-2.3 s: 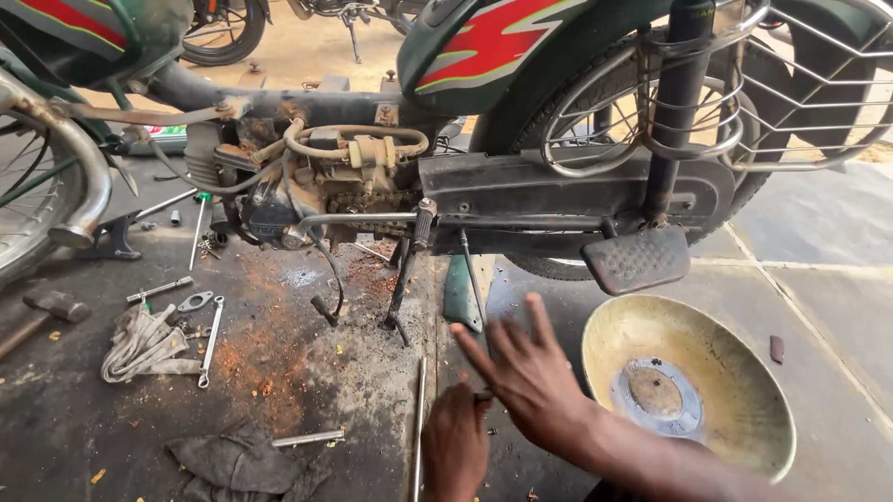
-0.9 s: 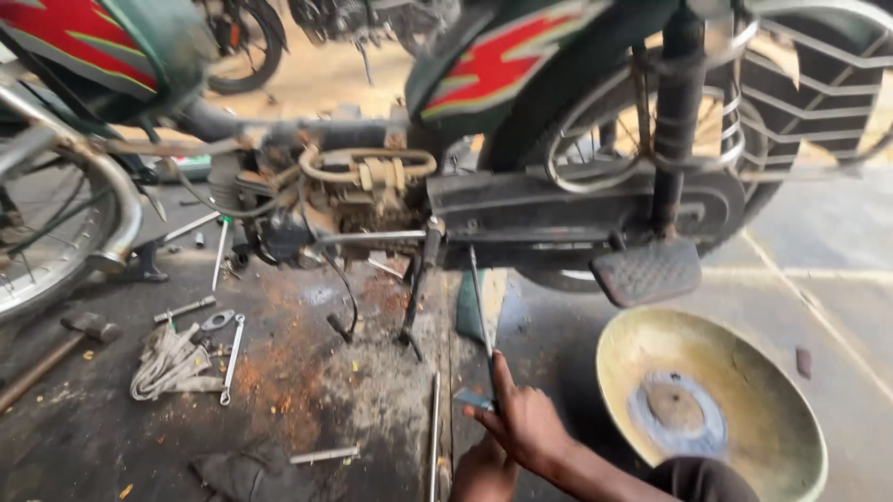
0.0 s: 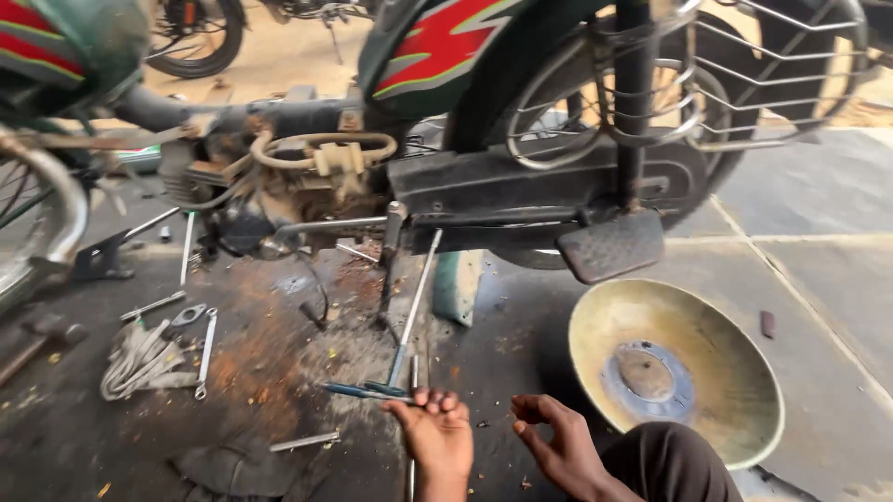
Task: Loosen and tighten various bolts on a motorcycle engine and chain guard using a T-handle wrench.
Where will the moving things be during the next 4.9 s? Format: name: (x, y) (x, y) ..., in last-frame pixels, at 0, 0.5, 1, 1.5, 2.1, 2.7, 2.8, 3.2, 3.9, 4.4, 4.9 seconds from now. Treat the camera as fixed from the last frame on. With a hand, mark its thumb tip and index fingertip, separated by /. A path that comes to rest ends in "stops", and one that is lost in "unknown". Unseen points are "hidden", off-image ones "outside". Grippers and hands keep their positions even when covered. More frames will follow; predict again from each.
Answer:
T-handle socket wrench with blue grip: (407, 332) (412, 420) (323, 449) (310, 446) (306, 448) (301, 450) (301, 448) (301, 448) (301, 446) (305, 444) (309, 443)
left hand: (386, 403)/(425, 403) (369, 460)/(397, 464) (273, 494)/(313, 498) (276, 470)/(311, 488) (275, 470)/(312, 487) (272, 473)/(309, 492) (272, 472)/(309, 490) (271, 472)/(307, 490) (273, 472)/(308, 490) (275, 469)/(308, 487) (279, 467)/(313, 489)
right hand: (515, 427)/(515, 399) (482, 371)/(483, 381) (400, 237)/(410, 254) (402, 237)/(403, 256) (405, 237)/(403, 253) (403, 245)/(409, 250) (400, 240)/(408, 249) (403, 243)/(407, 247) (405, 238)/(412, 244) (406, 237)/(415, 241) (408, 239)/(417, 239)

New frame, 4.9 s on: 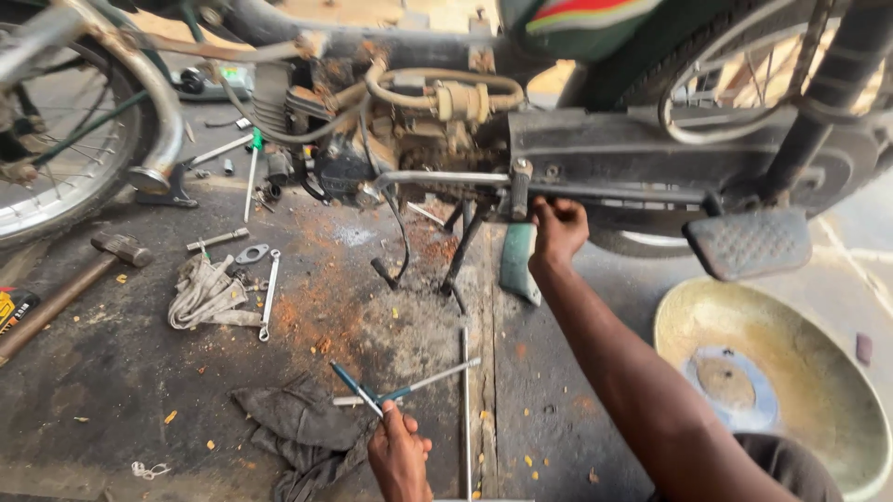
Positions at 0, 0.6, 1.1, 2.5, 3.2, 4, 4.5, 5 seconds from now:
T-handle socket wrench with blue grip: (414, 385) (416, 389) (415, 387) (417, 386) (417, 387) (416, 383) (442, 377) (673, 437)
left hand: (385, 402)/(415, 430) (388, 400)/(415, 431) (389, 401)/(415, 432) (388, 401)/(414, 432) (391, 402)/(419, 434) (385, 398)/(411, 424) (426, 398)/(441, 428) (744, 501)/(746, 470)
right hand: (541, 199)/(552, 201) (542, 201)/(550, 205) (539, 201)/(548, 206) (543, 195)/(541, 208) (537, 203)/(549, 206) (560, 371)/(565, 365) (523, 379)/(527, 360) (713, 481)/(683, 443)

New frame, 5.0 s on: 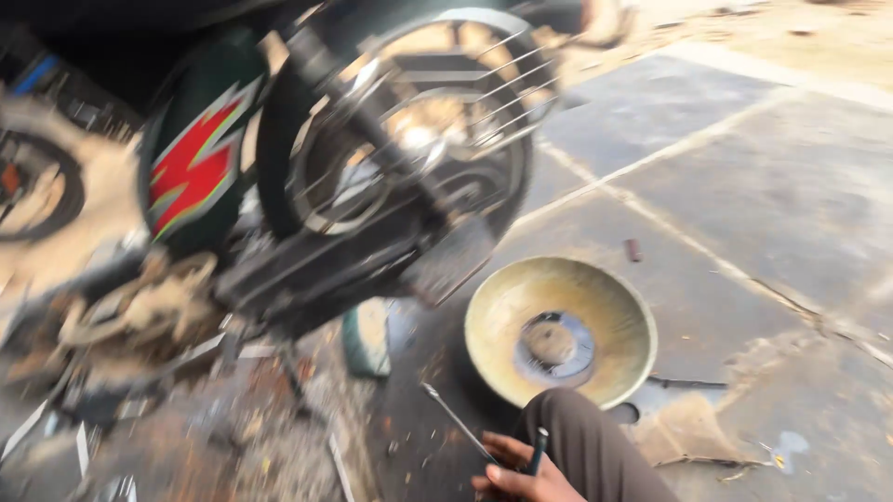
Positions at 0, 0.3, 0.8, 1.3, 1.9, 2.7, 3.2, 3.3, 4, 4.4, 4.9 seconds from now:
T-handle socket wrench with blue grip: (472, 438) (558, 371) (527, 282) (513, 257) (512, 252) (515, 243) (520, 244) (526, 249) (529, 253) (511, 254) (536, 242)
left hand: (501, 473)/(493, 448) (561, 393)/(547, 384) (511, 260)/(515, 256) (500, 241)/(509, 234) (501, 241)/(510, 234) (503, 231)/(513, 223) (502, 228)/(517, 221) (500, 227)/(515, 219) (514, 246)/(502, 243) (580, 250)/(568, 236) (558, 259)/(580, 281)
right hand: (499, 461)/(492, 433) (583, 426)/(569, 387) (554, 333)/(538, 315) (543, 299)/(526, 272) (545, 302)/(528, 275) (551, 291)/(533, 260) (546, 298)/(539, 239) (552, 311)/(565, 231) (580, 274)/(566, 277) (530, 286)/(507, 282) (561, 288)/(560, 288)

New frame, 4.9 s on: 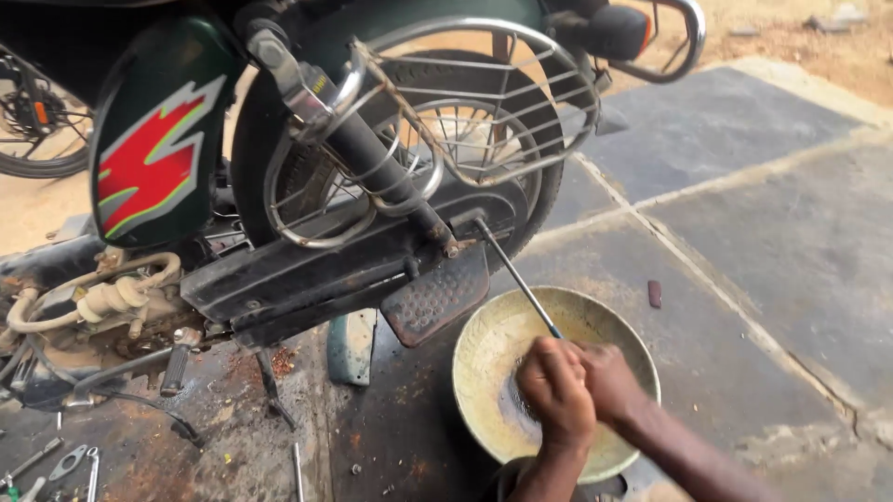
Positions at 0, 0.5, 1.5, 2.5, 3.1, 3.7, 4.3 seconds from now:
T-handle socket wrench with blue grip: (537, 307) (534, 320) (515, 329) (522, 334) (514, 333) (521, 343) (521, 336)
left hand: (559, 340)/(582, 366) (558, 401)/(535, 395) (559, 414)/(513, 389) (569, 428)/(517, 376) (527, 390)/(514, 377) (556, 412)/(548, 404) (557, 418)/(536, 374)
right hand: (562, 359)/(561, 357) (569, 367)/(525, 316) (543, 397)/(519, 369) (551, 396)/(523, 342) (536, 382)/(525, 340) (572, 402)/(616, 339) (551, 419)/(525, 351)

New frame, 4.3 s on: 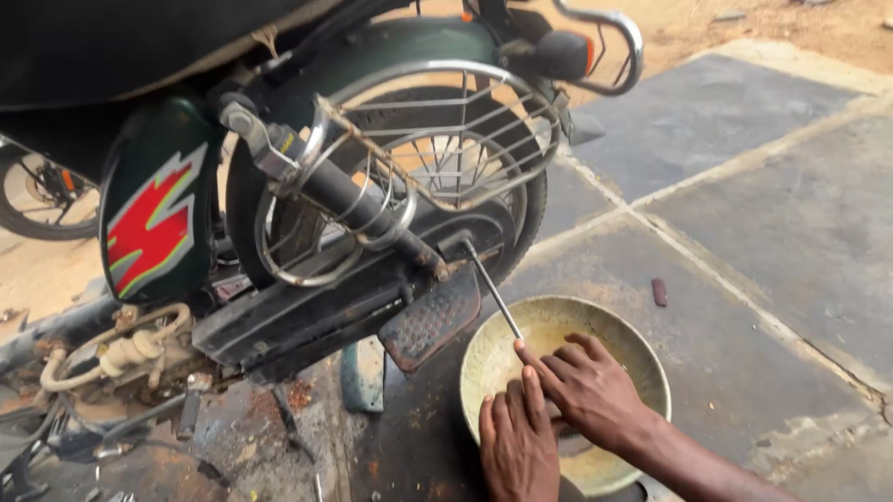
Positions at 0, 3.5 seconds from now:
right hand: (549, 412)/(520, 346) (449, 231)/(463, 250)

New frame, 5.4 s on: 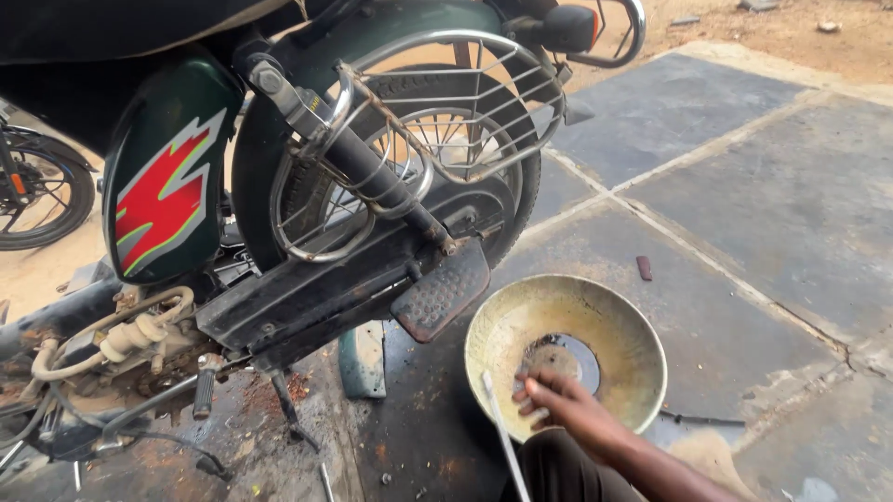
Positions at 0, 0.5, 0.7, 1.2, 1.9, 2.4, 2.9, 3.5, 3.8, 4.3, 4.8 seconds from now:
T-handle socket wrench with blue grip: hidden (555, 464) (578, 419) (557, 306) (541, 293) (521, 274) (527, 283) (516, 304) (526, 279) (538, 296) (528, 298)
right hand: (532, 376)/(520, 375) (578, 476)/(568, 471) (643, 453)/(577, 444) (585, 353)/(593, 364) (553, 336)/(571, 342) (545, 332)/(524, 279) (558, 319)/(555, 288) (559, 368)/(585, 307) (549, 333)/(553, 294) (565, 326)/(538, 276) (565, 344)/(532, 312)

